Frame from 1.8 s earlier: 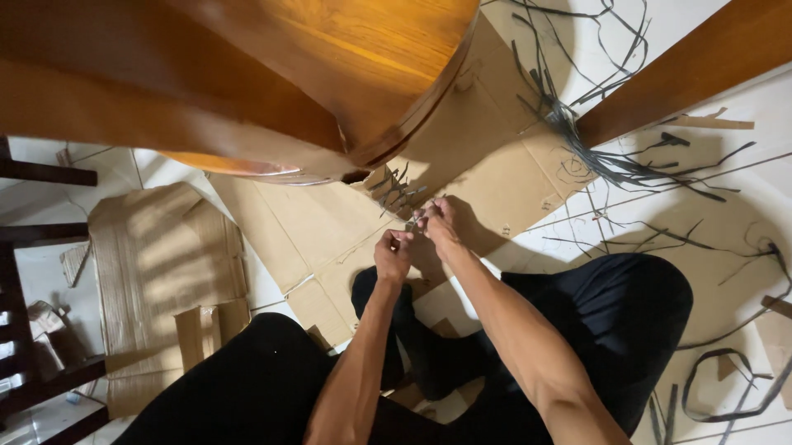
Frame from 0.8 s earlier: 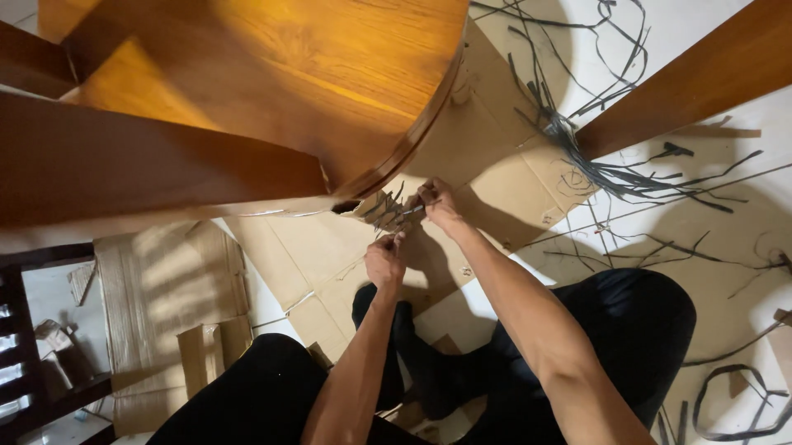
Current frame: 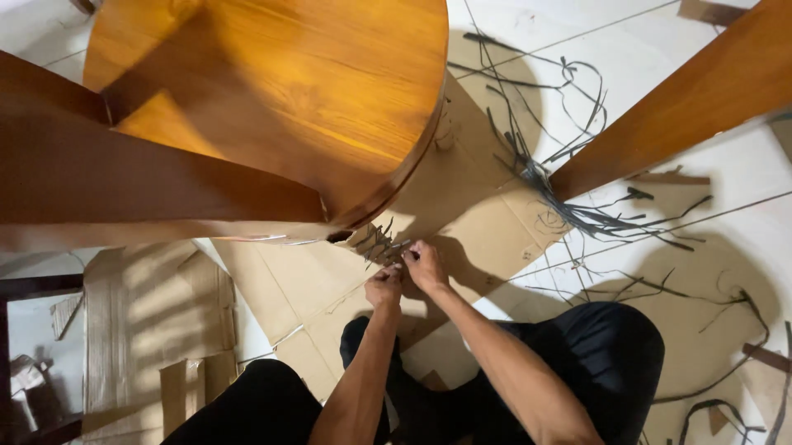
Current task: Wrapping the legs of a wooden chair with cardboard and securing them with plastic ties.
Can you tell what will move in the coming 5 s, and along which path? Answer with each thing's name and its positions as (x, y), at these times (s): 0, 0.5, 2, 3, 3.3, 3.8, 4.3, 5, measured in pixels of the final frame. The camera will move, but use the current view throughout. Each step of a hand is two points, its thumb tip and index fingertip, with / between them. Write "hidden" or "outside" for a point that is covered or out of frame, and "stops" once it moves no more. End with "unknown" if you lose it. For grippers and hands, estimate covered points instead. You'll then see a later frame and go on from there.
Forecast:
round-seat wooden chair: (272, 105) (272, 105) (272, 105) (272, 105) (272, 105) (272, 105) (272, 105) (163, 107)
left hand: (396, 267)/(397, 270) (402, 258)/(401, 262) (396, 263)/(395, 261) (401, 265)/(401, 270) (384, 282)/(388, 286) (411, 310)/(411, 307) outside outside
right hand: (405, 256)/(410, 255) (406, 261)/(410, 261) (404, 269)/(395, 263) (418, 249)/(418, 247) (447, 256)/(449, 248) (443, 308)/(440, 297) (397, 348)/(398, 323) (253, 150)/(301, 120)

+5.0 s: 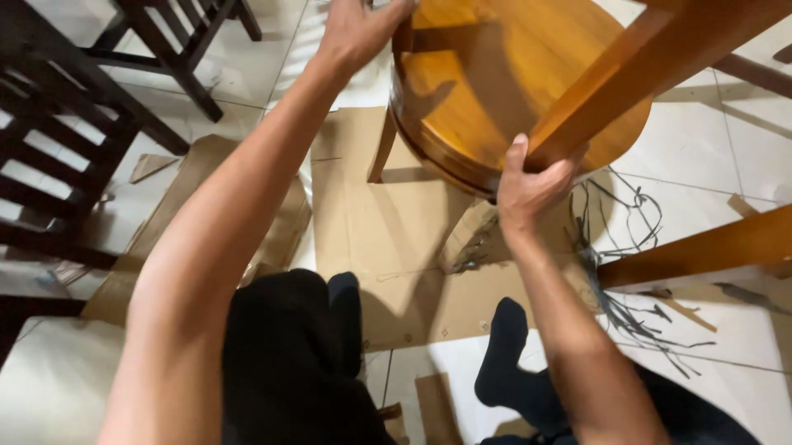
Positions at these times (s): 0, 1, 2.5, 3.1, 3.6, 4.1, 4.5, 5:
round-seat wooden chair: (520, 87) (514, 76) (489, 111) (493, 120) (465, 138) stops
left hand: (423, 6)/outside (422, 12)/outside (408, 103)/(393, 112) (402, 97)/(390, 104) (396, 123)/(400, 143) (340, 142)/(347, 147) (339, 187)/(319, 162) (189, 323)/(166, 311)
right hand: (518, 137)/(570, 138) (580, 120)/(622, 110) (598, 125)/(606, 131) (604, 116)/(628, 123) (597, 290)/(587, 278) (693, 444)/(681, 427) (572, 275)/(557, 261) (447, 334)/(435, 312)

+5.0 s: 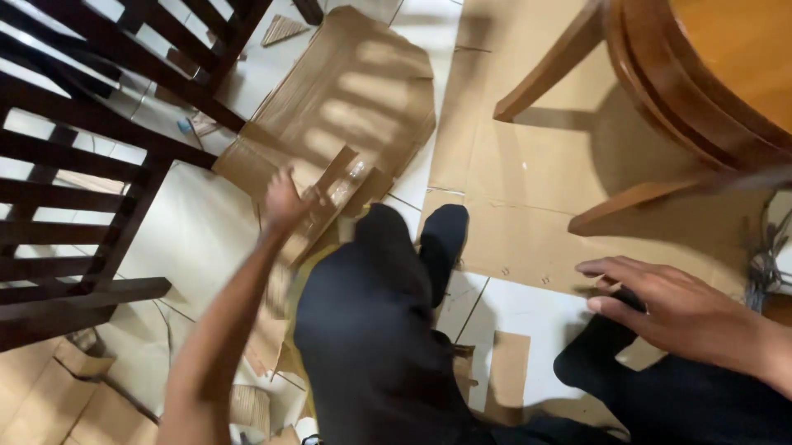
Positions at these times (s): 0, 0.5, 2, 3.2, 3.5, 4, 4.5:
folded cardboard strip with tape: (337, 198) (389, 167) (511, 164) stops
creased cardboard wrapping piece: hidden (305, 332) (317, 291) (734, 229) (789, 252) (721, 256) (668, 281)
left hand: (316, 192)/(300, 174) (359, 183)/(362, 172) (308, 268)/(300, 253) (717, 216)/(732, 212) (731, 214)/(763, 205) (707, 181)/(701, 164) (607, 253)/(598, 225)
right hand: (598, 307)/(585, 275) (585, 282)/(580, 257) (644, 276)/(638, 247) (688, 278)/(686, 209) (720, 286)/(715, 203) (683, 272)/(706, 211) (648, 275)/(686, 270)

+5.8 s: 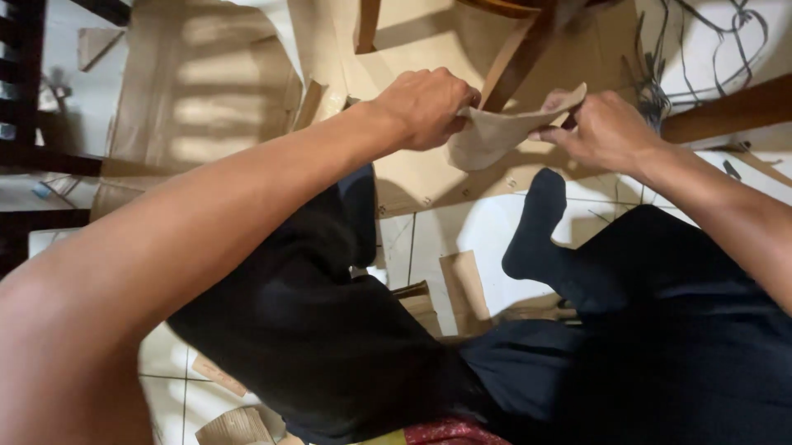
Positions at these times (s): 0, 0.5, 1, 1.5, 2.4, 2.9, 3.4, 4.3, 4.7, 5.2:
creased cardboard wrapping piece: (507, 130) (491, 97) (503, 81) (511, 76) (503, 95) (507, 85) (497, 120) (523, 100) (527, 93) (529, 92)
left hand: (457, 121)/(459, 116) (446, 81)/(442, 82) (492, 81)/(475, 55) (502, 90)/(500, 60) (503, 101)/(487, 77) (540, 93)/(497, 63) (523, 112)/(509, 96) (523, 96)/(515, 74) (527, 84)/(521, 67) (530, 84)/(522, 68)
right hand: (542, 134)/(548, 124) (522, 100)/(544, 92) (530, 95)/(554, 78) (498, 107)/(530, 84) (492, 105)/(504, 110) (502, 111)/(496, 118) (460, 138)/(475, 135) (648, 167)/(666, 155) (647, 182)/(648, 180) (651, 184)/(665, 176)

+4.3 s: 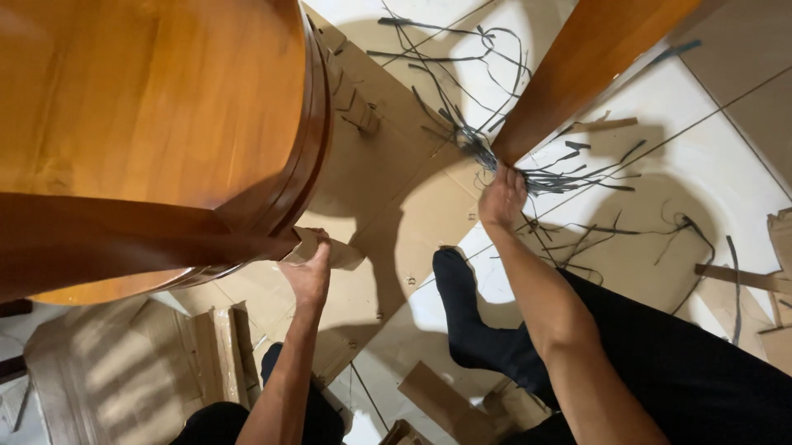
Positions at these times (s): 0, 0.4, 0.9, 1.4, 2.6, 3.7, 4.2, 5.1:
creased cardboard wrapping piece: (324, 250) (322, 243) (323, 242) (323, 242) (313, 232) (312, 225) stops
dark plastic tie: hidden hidden hidden (491, 172) (322, 234) (299, 273) (290, 305) (268, 298)
left hand: (331, 235)/(313, 225) (325, 227)/(311, 219) (326, 228)/(311, 220) (329, 231)/(311, 221) (322, 238)/(308, 221) (278, 281)/(275, 268) (280, 294)/(276, 281) (287, 299)/(287, 294)
right hand: (496, 179)/(501, 163) (508, 187)/(509, 184) (510, 190)/(515, 177) (493, 168)/(495, 166) (269, 269)/(306, 258) (315, 256)/(316, 259) (288, 286)/(287, 286) (299, 269)/(279, 273)

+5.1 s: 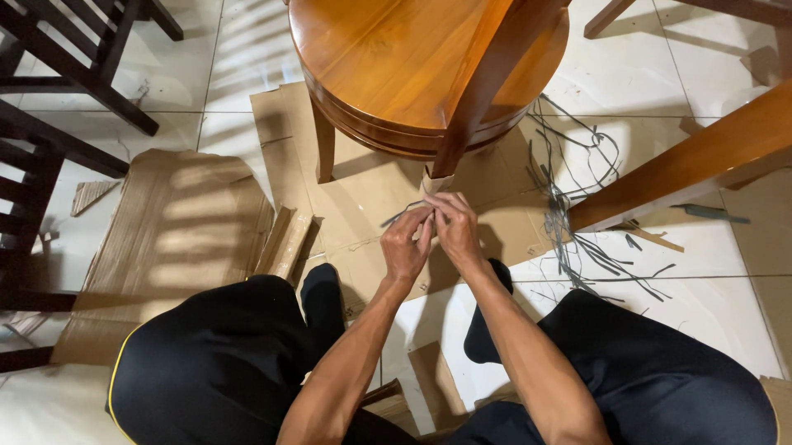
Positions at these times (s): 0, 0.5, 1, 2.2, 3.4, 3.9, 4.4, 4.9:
dark plastic tie: (408, 213) (421, 203) (437, 205) (437, 195) (448, 213) (450, 198) (440, 195) (449, 194)
left hand: (430, 217)/(434, 213) (419, 202)/(427, 196) (437, 197)/(429, 208) (415, 203)/(419, 211) (442, 196)/(443, 200) (443, 195)/(443, 199) (439, 197)/(439, 194) (444, 195)/(439, 191)
right hand: (433, 209)/(424, 201) (431, 207)/(428, 203) (444, 210)/(442, 209) (471, 186)/(466, 186) (464, 191)/(470, 182) (463, 189)/(461, 192) (449, 197)/(446, 194) (448, 205)/(446, 201)

